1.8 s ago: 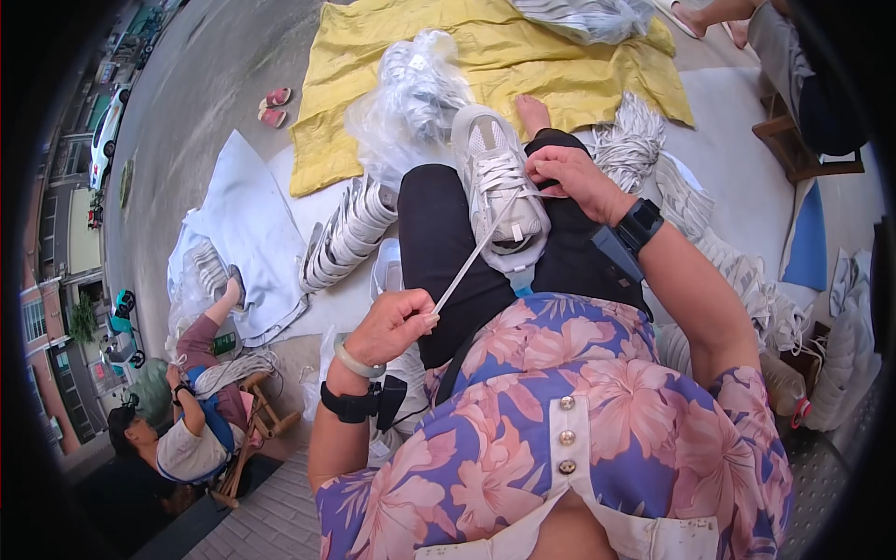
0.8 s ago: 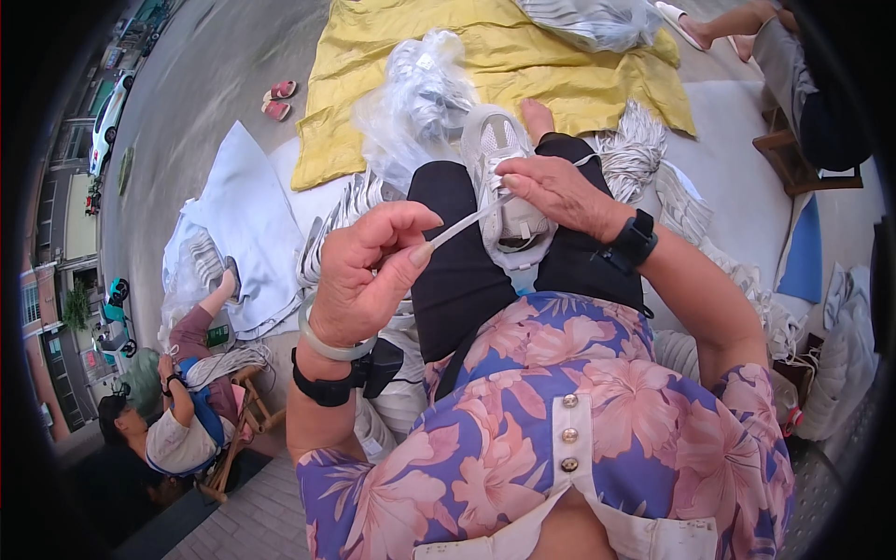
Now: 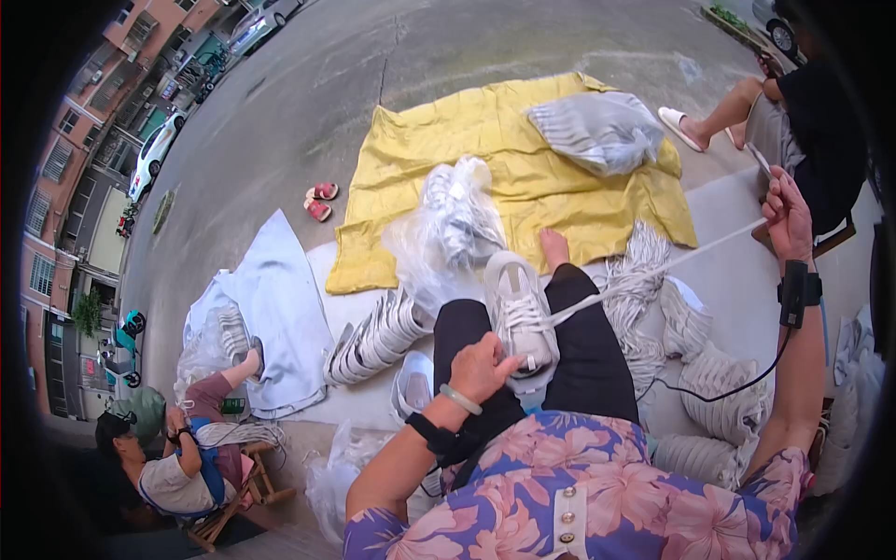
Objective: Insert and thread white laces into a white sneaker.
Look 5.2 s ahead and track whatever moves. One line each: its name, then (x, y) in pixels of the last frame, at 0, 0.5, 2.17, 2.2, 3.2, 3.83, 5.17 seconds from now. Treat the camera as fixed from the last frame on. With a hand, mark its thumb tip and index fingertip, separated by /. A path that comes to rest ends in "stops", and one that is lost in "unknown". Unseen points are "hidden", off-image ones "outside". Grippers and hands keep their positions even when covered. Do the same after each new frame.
white shoelace: (538, 319) (539, 313) (513, 308) (513, 309) (518, 309) (522, 322) (521, 323)
left hand: (519, 360)/(495, 354) (518, 354)/(496, 349) (511, 337)/(516, 326) (511, 337)/(515, 325) (519, 332)/(517, 325) (403, 370)/(396, 366) (321, 395)/(318, 394)
right hand: (783, 173)/(772, 164) (743, 187)/(735, 180) (535, 326)/(532, 324) (535, 326)/(533, 324) (536, 325)/(535, 323) (586, 263)/(584, 257) (638, 316)/(637, 311)

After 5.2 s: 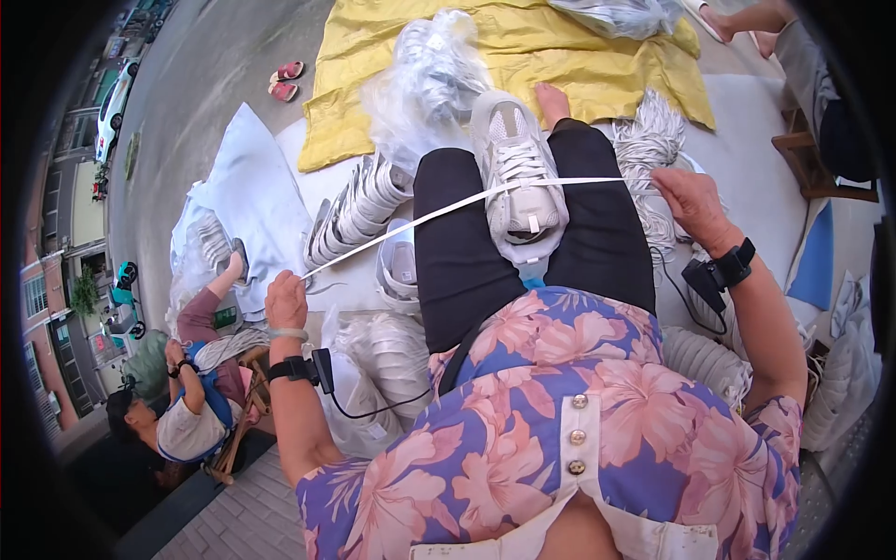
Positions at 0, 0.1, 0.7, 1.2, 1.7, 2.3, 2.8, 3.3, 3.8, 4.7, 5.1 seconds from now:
white shoelace: (519, 179) (519, 179) (520, 177) (521, 169) (521, 169) (519, 166) (519, 166) (518, 162) (512, 164) (527, 171) (518, 155)
left hand: (297, 283)/(294, 283) (288, 294)/(285, 295) (426, 249)/(433, 268) (477, 166)/(481, 180) (478, 183)/(479, 195) (485, 182)/(483, 185) (487, 178)/(485, 179) (495, 172)/(476, 171) (509, 208)/(495, 189) (507, 203)/(503, 193) (544, 183)/(538, 186)
right hand: (661, 188)/(661, 182) (710, 182)/(706, 173) (627, 212)/(626, 224) (561, 161)/(551, 161) (558, 168)/(554, 164) (551, 176)/(566, 174) (546, 212)/(573, 206) (554, 181)/(567, 197) (534, 193)/(543, 187) (684, 258)/(689, 256) (556, 205)/(559, 171)

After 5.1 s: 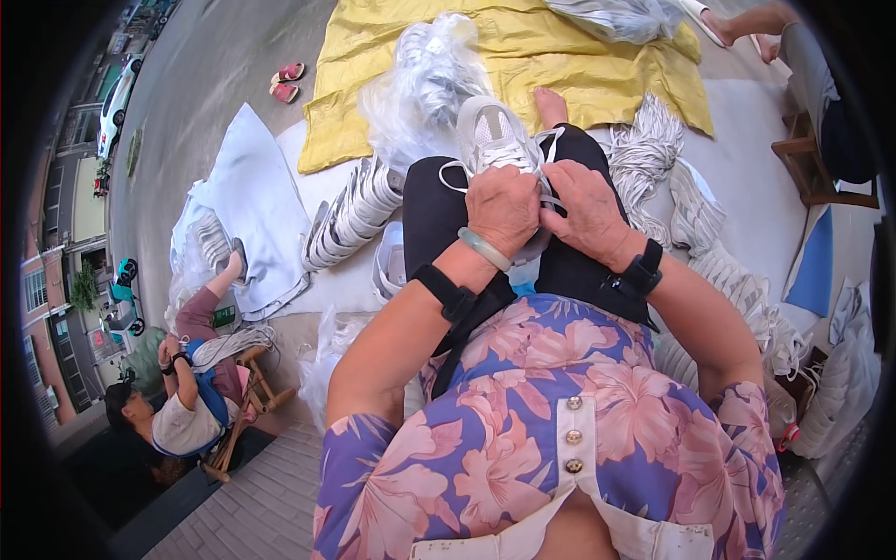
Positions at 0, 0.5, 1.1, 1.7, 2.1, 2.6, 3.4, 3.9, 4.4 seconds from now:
white sneaker: (501, 162) (501, 162) (506, 181) stops
white shoelace: (510, 160) (512, 159) (510, 181) stops
left hand: (535, 188)/(529, 191) (534, 184)/(531, 183) (350, 314)/(348, 312) (445, 167)/(438, 159) (439, 158)/(439, 158) (453, 207)/(459, 181) (467, 235)/(459, 220) (384, 272)/(384, 270) (318, 291)/(314, 292)
right hand: (546, 210)/(550, 176) (549, 195)/(539, 178) (547, 200)/(538, 178) (548, 174)/(546, 169) (546, 164)/(546, 181) (578, 208)/(585, 209) (718, 225)/(717, 219) (742, 218)/(743, 217) (749, 201)/(747, 204)

